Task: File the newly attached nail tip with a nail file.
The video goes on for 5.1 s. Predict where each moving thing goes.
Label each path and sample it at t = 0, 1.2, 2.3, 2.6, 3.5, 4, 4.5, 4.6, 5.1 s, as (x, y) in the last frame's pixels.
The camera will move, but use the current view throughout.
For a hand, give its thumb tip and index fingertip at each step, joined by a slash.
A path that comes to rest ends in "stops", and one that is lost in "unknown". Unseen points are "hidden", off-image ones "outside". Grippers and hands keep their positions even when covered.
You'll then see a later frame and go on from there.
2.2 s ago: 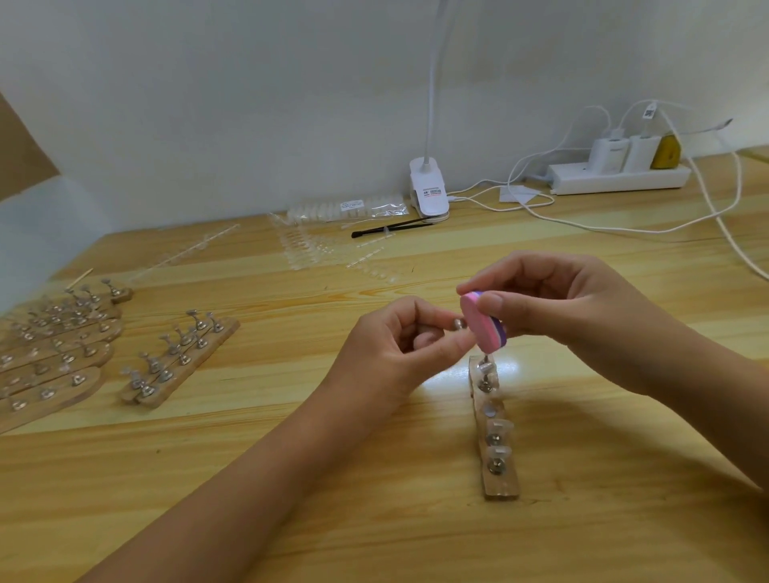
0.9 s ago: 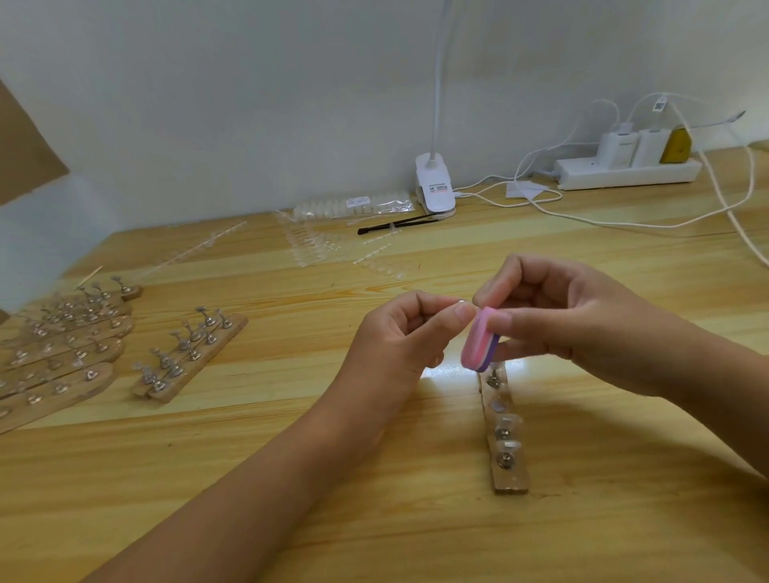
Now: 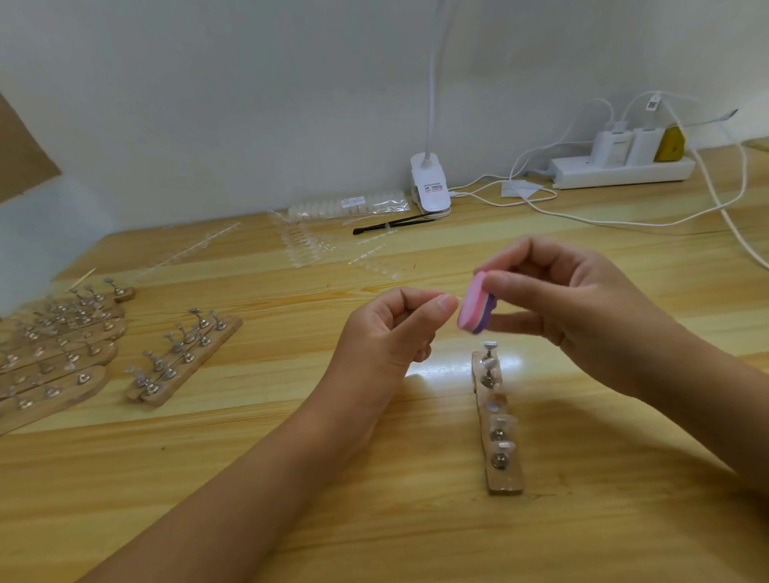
pink and purple nail buffer: (477, 303) (486, 322) (485, 328) (493, 334) (491, 275) (471, 301) (532, 229) (525, 235) (511, 252)
metal stand with clear nail tip: (454, 299) (455, 307) (451, 312) (460, 316) (461, 295) (452, 293) (492, 353) (492, 355) (498, 398)
left hand: (454, 301)/(461, 306) (462, 314)/(461, 311) (479, 327)/(459, 319) (480, 329)/(470, 321) (462, 302)/(473, 301) (452, 301)/(465, 302) (488, 336)/(492, 353) (493, 351)/(493, 365) (496, 380)/(476, 404)
right hand: (497, 294)/(481, 288) (500, 301)/(483, 296) (494, 312)/(468, 290) (499, 315)/(470, 305) (514, 260)/(519, 248) (485, 298)/(499, 290) (561, 222)/(556, 209) (552, 228)/(548, 218) (533, 240)/(528, 232)

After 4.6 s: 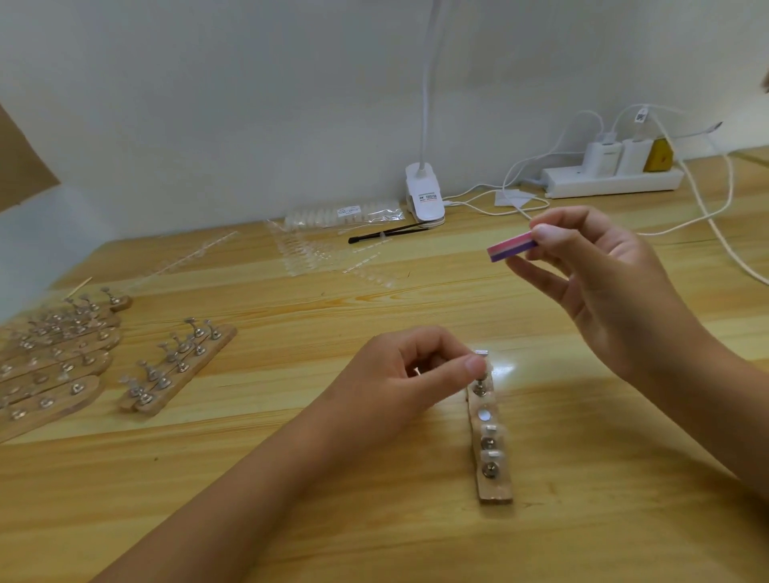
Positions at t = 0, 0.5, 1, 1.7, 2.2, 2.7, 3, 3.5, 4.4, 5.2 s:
pink and purple nail buffer: (513, 246) (500, 263) (497, 267) (488, 279) (491, 265) (490, 333) (482, 354) (476, 366) (461, 319) (460, 329)
metal stand with clear nail tip: (481, 364) (488, 407) (485, 414) stops
metal stand with clear nail tip: (489, 439) (489, 439) (489, 439) (490, 440) (433, 327) (454, 311) (453, 320) (452, 321) (448, 310) (445, 302)
left hand: (482, 361)/(483, 374) (485, 389)/(467, 413) (474, 410)/(478, 399) (475, 432)/(486, 424) (437, 333)/(421, 330) (453, 328)/(461, 316) (453, 315)/(465, 321) (444, 310)/(459, 309) (443, 320)/(462, 313) (439, 310)/(454, 301)
right hand: (539, 239)/(536, 229) (520, 251)/(517, 243) (520, 254)/(513, 246) (506, 266)/(502, 259) (514, 253)/(493, 254) (475, 298)/(450, 308) (464, 318)/(449, 316) (455, 336)/(429, 304) (478, 306)/(460, 272) (470, 315)/(460, 301)

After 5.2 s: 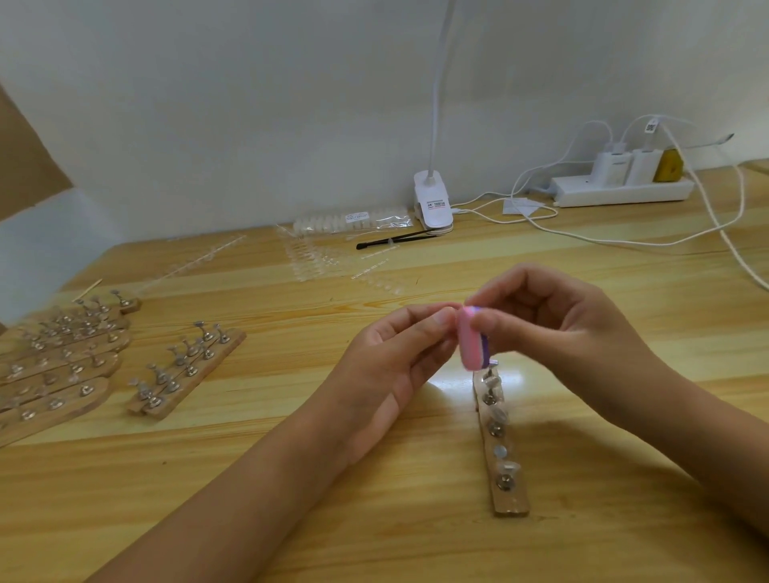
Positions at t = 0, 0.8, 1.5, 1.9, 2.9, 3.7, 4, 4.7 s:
pink and purple nail buffer: (473, 338) (533, 346) (537, 340) (546, 305) (529, 348) (476, 334) (497, 291) (495, 295)
metal stand with clear nail tip: (458, 310) (471, 330) (477, 329) (455, 320) (439, 307) (451, 327) (454, 327) (456, 334)
left hand: (451, 319)/(466, 309) (462, 326)/(485, 328) (473, 326)/(489, 338) (460, 324)/(467, 328) (446, 310)/(451, 309) (464, 336)/(459, 336) (472, 337)/(464, 336) (475, 340)/(463, 342)
right hand: (485, 325)/(473, 310) (462, 354)/(452, 316) (469, 338)/(459, 327) (489, 309)/(516, 320) (520, 347)/(502, 331) (479, 342)/(459, 312) (511, 296)/(488, 271) (508, 299)/(485, 271)

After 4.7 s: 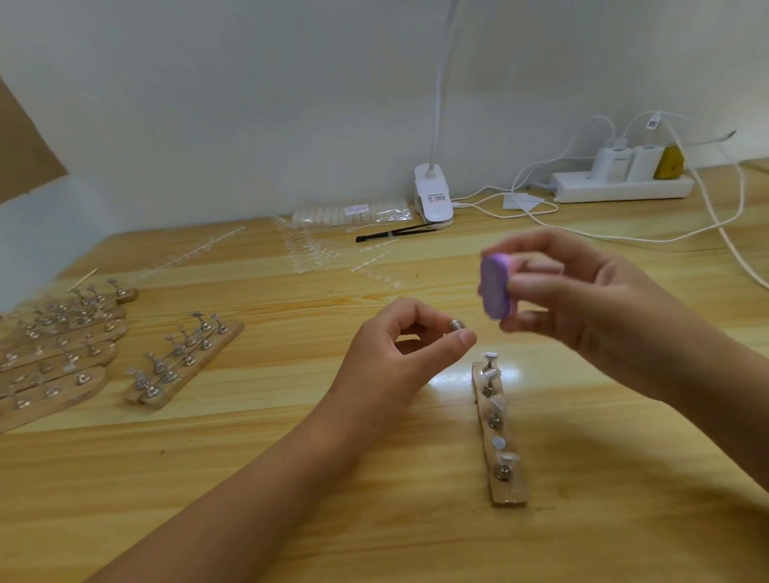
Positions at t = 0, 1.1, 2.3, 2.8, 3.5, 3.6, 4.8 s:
pink and purple nail buffer: (497, 286) (480, 331) (485, 312) (494, 283) (496, 329) (495, 329) (478, 338)
metal stand with clear nail tip: (457, 326) (455, 321) (454, 317) (459, 329) (449, 313) stops
left hand: (476, 332)/(464, 334) (466, 326)/(461, 330) (466, 325)/(459, 333) (482, 341)/(462, 338) (468, 319)/(460, 329) (454, 310)/(451, 321) (454, 313)/(454, 324)
right hand: (510, 290)/(488, 263) (485, 330)/(467, 307) (498, 314)/(482, 293) (513, 284)/(487, 256) (503, 329)/(469, 313) (505, 328)/(472, 309) (492, 340)/(471, 314)

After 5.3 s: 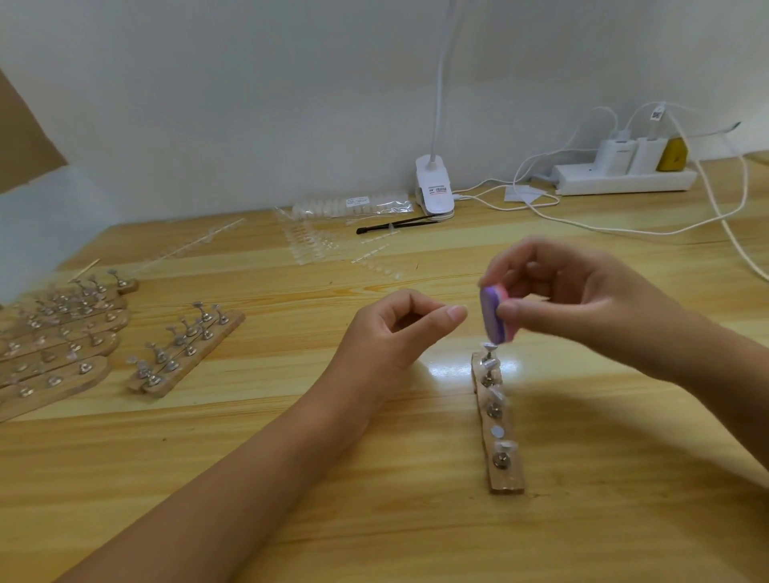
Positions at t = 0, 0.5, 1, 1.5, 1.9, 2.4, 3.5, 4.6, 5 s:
pink and purple nail buffer: (496, 314) (479, 325) (487, 316) (512, 323) (528, 319) stops
metal stand with clear nail tip: (458, 308) (463, 310) (459, 305) (470, 307) (477, 323) (479, 324) (500, 433) stops
metal stand with clear nail tip: (502, 457) (502, 457) (502, 457) (502, 457) (502, 457) (502, 457) (504, 455) (490, 299) (477, 322)
left hand: (462, 313)/(454, 322) (467, 311)/(464, 326) (470, 310)/(461, 320) (476, 310)/(466, 336) (477, 327)/(473, 339) (467, 368)/(474, 329) (486, 405)/(485, 318) (457, 305)/(466, 299) (480, 312)/(497, 320)
right hand: (496, 313)/(485, 291) (490, 326)/(481, 304) (481, 316)/(460, 302) (507, 317)/(488, 294) (481, 337)/(468, 318) (489, 325)/(477, 313) (512, 478)/(490, 453) (492, 306)/(482, 288) (472, 332)/(468, 308)

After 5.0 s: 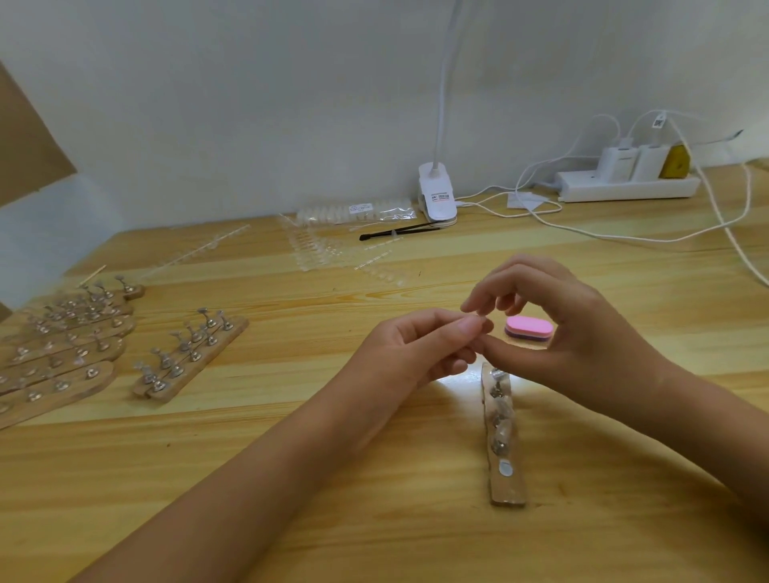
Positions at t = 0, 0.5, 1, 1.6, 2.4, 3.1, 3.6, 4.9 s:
pink and purple nail buffer: (529, 328) (529, 328) (529, 326) (481, 322) (502, 281) (509, 294) (491, 315) (491, 313)
metal stand with clear nail tip: (478, 331) (480, 330) (465, 311) (458, 314) (460, 316) (479, 337) (463, 320) (463, 322)
left hand: (481, 321)/(499, 329) (485, 322)/(491, 346) (466, 313)/(475, 319) (467, 326)/(463, 330) (471, 326)/(463, 328) (493, 349)/(480, 347) (474, 332)/(468, 332) (474, 332)/(468, 332)
right hand: (474, 341)/(469, 317) (469, 337)/(479, 332) (508, 339)/(497, 321) (495, 321)/(479, 303) (524, 283)/(503, 267) (514, 288)/(496, 267) (498, 315)/(465, 294) (498, 307)/(485, 289)

